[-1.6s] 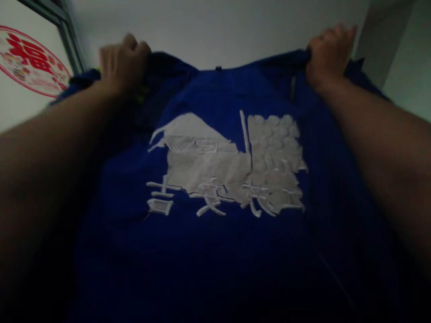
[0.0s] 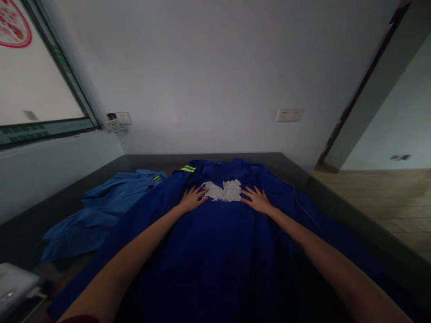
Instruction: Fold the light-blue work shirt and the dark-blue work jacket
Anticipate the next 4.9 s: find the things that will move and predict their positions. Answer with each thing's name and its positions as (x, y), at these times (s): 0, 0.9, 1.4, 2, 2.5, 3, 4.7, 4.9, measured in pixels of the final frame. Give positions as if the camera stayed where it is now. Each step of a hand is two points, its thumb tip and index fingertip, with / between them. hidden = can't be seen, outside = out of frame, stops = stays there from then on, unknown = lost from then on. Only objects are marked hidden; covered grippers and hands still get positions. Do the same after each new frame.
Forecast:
dark-blue work jacket: (222, 224) (224, 239) (221, 239) (223, 243) (223, 245) (224, 243) (226, 236) (227, 237)
left hand: (208, 198)/(208, 189) (140, 275)/(150, 255) (144, 255)/(146, 253) (240, 284)/(246, 278) (130, 252)/(134, 241) (140, 258)/(140, 246) (182, 192)/(186, 184) (212, 187)/(215, 182)
right hand: (241, 199)/(241, 191) (290, 251)/(283, 231) (289, 242)/(283, 226) (244, 234)/(238, 215) (253, 259)/(240, 243) (258, 258)/(248, 247) (250, 270)/(240, 252) (237, 283)/(219, 261)

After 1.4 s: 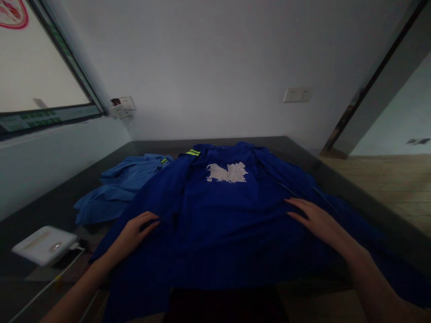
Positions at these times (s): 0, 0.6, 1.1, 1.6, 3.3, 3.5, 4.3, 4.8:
dark-blue work jacket: (226, 211) (227, 211) (227, 215) (228, 214) (230, 210) (231, 210) (231, 211) (237, 209)
left hand: (159, 222)/(160, 222) (242, 240)/(248, 238) (148, 218)/(149, 212) (156, 224)/(154, 217) (188, 173)/(192, 166) (217, 168)/(220, 163) (201, 160)/(199, 161) (219, 156)/(216, 159)
right hand: (288, 214)/(283, 201) (247, 203)/(242, 189) (254, 224)/(242, 213) (259, 224)/(250, 217) (251, 235)/(243, 221) (240, 243)/(224, 227) (232, 254)/(210, 239) (256, 241)/(247, 217)

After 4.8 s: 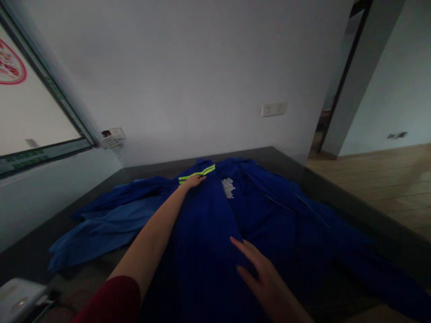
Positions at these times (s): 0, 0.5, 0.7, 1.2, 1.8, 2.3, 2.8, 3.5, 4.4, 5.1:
dark-blue work jacket: (226, 229) (222, 231) (224, 233) (224, 234) (220, 237) (219, 232) (223, 234) (223, 233) (224, 232) (217, 231)
left hand: (206, 174)/(204, 178) (189, 197)/(190, 191) (183, 204)/(184, 197) (178, 207)/(181, 199) (172, 209)/(176, 201) (209, 202)/(215, 198) (287, 245)/(293, 225) (260, 188)/(265, 186) (219, 173)/(221, 168) (257, 240)/(261, 221)
right hand: (240, 265)/(230, 238) (245, 284)/(237, 263) (245, 288)/(235, 267) (237, 307)/(228, 284) (312, 224)/(305, 217) (334, 225)/(336, 218) (334, 227)/(337, 228) (301, 210)/(290, 203) (257, 301)/(234, 292) (354, 237)/(347, 234)

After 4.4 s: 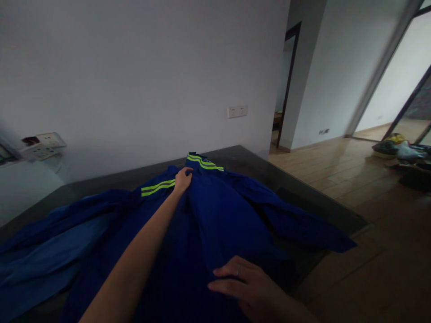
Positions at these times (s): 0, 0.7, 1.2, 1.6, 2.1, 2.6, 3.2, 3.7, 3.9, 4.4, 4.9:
dark-blue work jacket: (199, 235) (192, 235) (194, 237) (193, 239) (192, 242) (201, 237) (197, 229) (193, 232) (193, 232) (192, 240) (194, 242)
left hand: (191, 176)/(193, 171) (231, 235)/(233, 216) (232, 246)/(235, 224) (219, 234)/(225, 220) (142, 230)/(142, 218) (152, 217)/(149, 208) (140, 259)/(147, 247) outside outside/(107, 322) outside outside
right hand: (229, 293)/(208, 293) (301, 213)/(297, 212) (307, 122)/(299, 119) unknown

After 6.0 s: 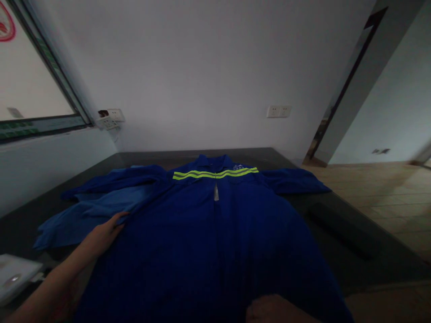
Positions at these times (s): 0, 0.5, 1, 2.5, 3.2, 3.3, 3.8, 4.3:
left hand: (124, 222)/(128, 214) (205, 199)/(208, 193) (208, 208)/(210, 198) (214, 192)/(211, 193) (218, 187)/(219, 188) (217, 188)/(217, 188) (213, 188)/(214, 188) (213, 189)/(215, 188)

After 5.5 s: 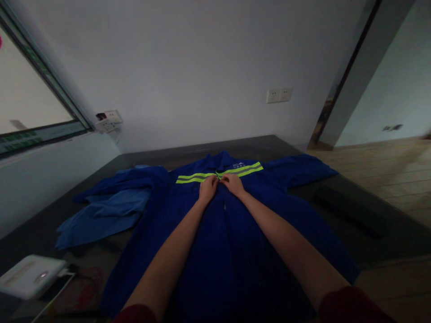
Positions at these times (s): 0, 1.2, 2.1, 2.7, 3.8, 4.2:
left hand: (217, 180)/(218, 181) (217, 181)/(217, 181) (212, 183)/(212, 177) (209, 176)/(207, 170) (200, 200)/(200, 190) (200, 193)/(200, 186)
right hand: (220, 180)/(222, 183) (221, 178)/(222, 179) (226, 181)/(227, 175) (227, 173)/(227, 169) (233, 198)/(231, 187) (232, 189)/(231, 184)

